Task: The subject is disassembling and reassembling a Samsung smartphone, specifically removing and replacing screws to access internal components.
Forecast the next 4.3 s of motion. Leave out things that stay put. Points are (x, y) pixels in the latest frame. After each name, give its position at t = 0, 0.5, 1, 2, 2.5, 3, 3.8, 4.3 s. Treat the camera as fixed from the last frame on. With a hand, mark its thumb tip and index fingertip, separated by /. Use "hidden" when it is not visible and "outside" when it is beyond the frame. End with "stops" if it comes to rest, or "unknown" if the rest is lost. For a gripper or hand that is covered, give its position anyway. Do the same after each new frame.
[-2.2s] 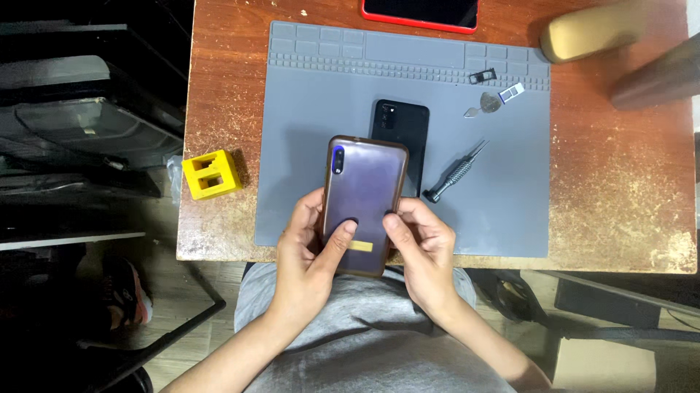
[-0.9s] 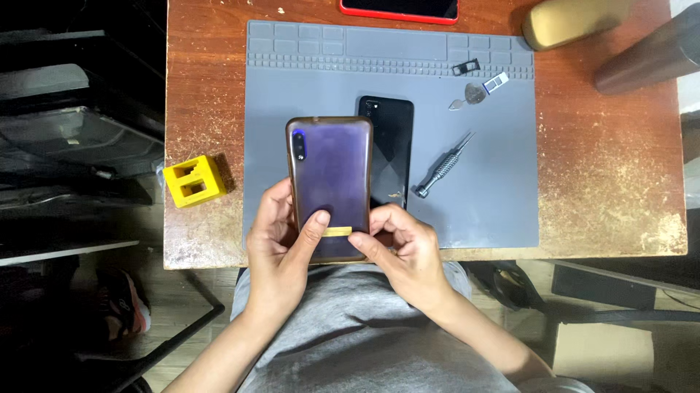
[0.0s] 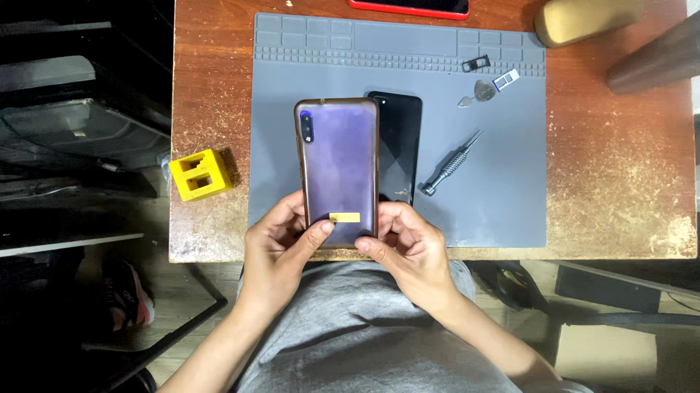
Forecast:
purple phone in a brownish case: (339, 172) (367, 177) (370, 178) (368, 171) (297, 102) stops
black Samsung phone: (396, 151) (396, 151) (396, 151) (396, 151) (396, 151) (396, 151) (383, 125) (367, 106)
left hand: (334, 225)/(322, 184) (345, 243)/(336, 208) (337, 236)/(339, 225) (332, 238)/(333, 219) (281, 150)/(283, 146) (312, 167)/(295, 125) (377, 193)/(359, 136) (365, 171)/(346, 119)
right hand: (358, 243)/(365, 216) (364, 228)/(355, 213) (364, 229)/(355, 215) (368, 223)/(356, 211) (430, 197)/(431, 168) (422, 205)/(429, 175) (385, 191)/(399, 145) (381, 170)/(395, 116)

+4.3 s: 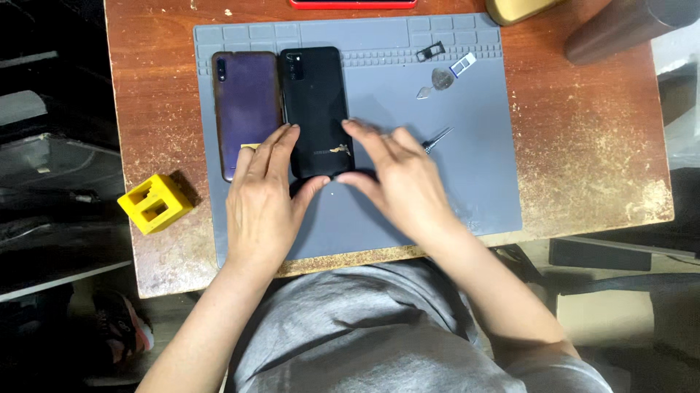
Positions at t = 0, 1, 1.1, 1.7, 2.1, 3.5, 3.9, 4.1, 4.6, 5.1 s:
black SIM tray: (430, 51) hidden hidden (430, 57) (415, 81) (309, 100) (301, 106) stops
white SIM tray: (463, 64) (438, 82) (439, 82) (443, 85) (433, 93) (333, 89) (313, 86) (317, 94) stops
metal opening pick: (442, 79) hidden hidden hidden hidden (343, 107) (320, 107) stops
small SIM ejector pin: (424, 93) hidden hidden hidden hidden hidden hidden hidden hidden (388, 95)
left hand: (325, 178)/(295, 129) (419, 66)/(419, 67) (421, 64)/(418, 65) (409, 64)/(425, 45) (400, 85)/(409, 75) (300, 106)/(302, 100) (295, 106)/(296, 89) (295, 108)/(297, 88) (270, 149)/(237, 108) (281, 145)/(263, 118)
right hand: (342, 176)/(346, 119) (423, 94)/(434, 71) (425, 97)/(438, 67) (424, 101)/(436, 81) (429, 109)/(432, 72) (330, 101)/(334, 97) (310, 97)/(321, 80) (335, 79)/(333, 78) (424, 110)/(425, 85) (390, 103)/(397, 94)

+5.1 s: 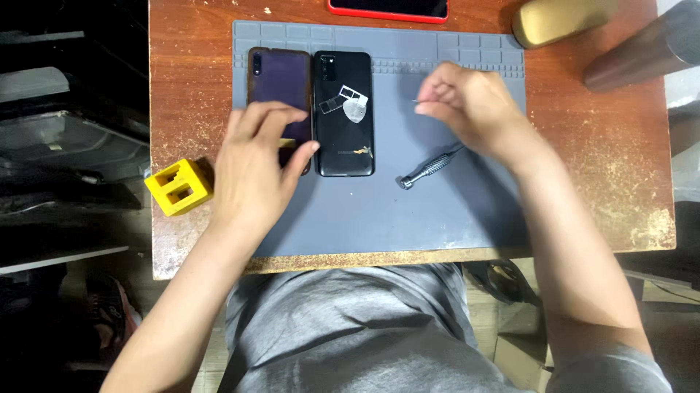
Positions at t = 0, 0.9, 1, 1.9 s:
black SIM tray: (330, 105) (343, 107) (346, 107) (397, 86)
white SIM tray: (352, 95) (357, 102) (361, 100) (404, 85)
metal opening pick: (354, 110) (359, 117) (370, 122) (378, 128)
small SIM ejector pin: (417, 103) hidden hidden (407, 69)
left hand: (316, 140)/(301, 113) (337, 116)/(331, 105) (336, 115)/(331, 108) (346, 104)/(331, 48)
right hand: (418, 111)/(426, 103) (357, 113)/(368, 105) (360, 110)/(367, 97) (397, 75)/(409, 91)

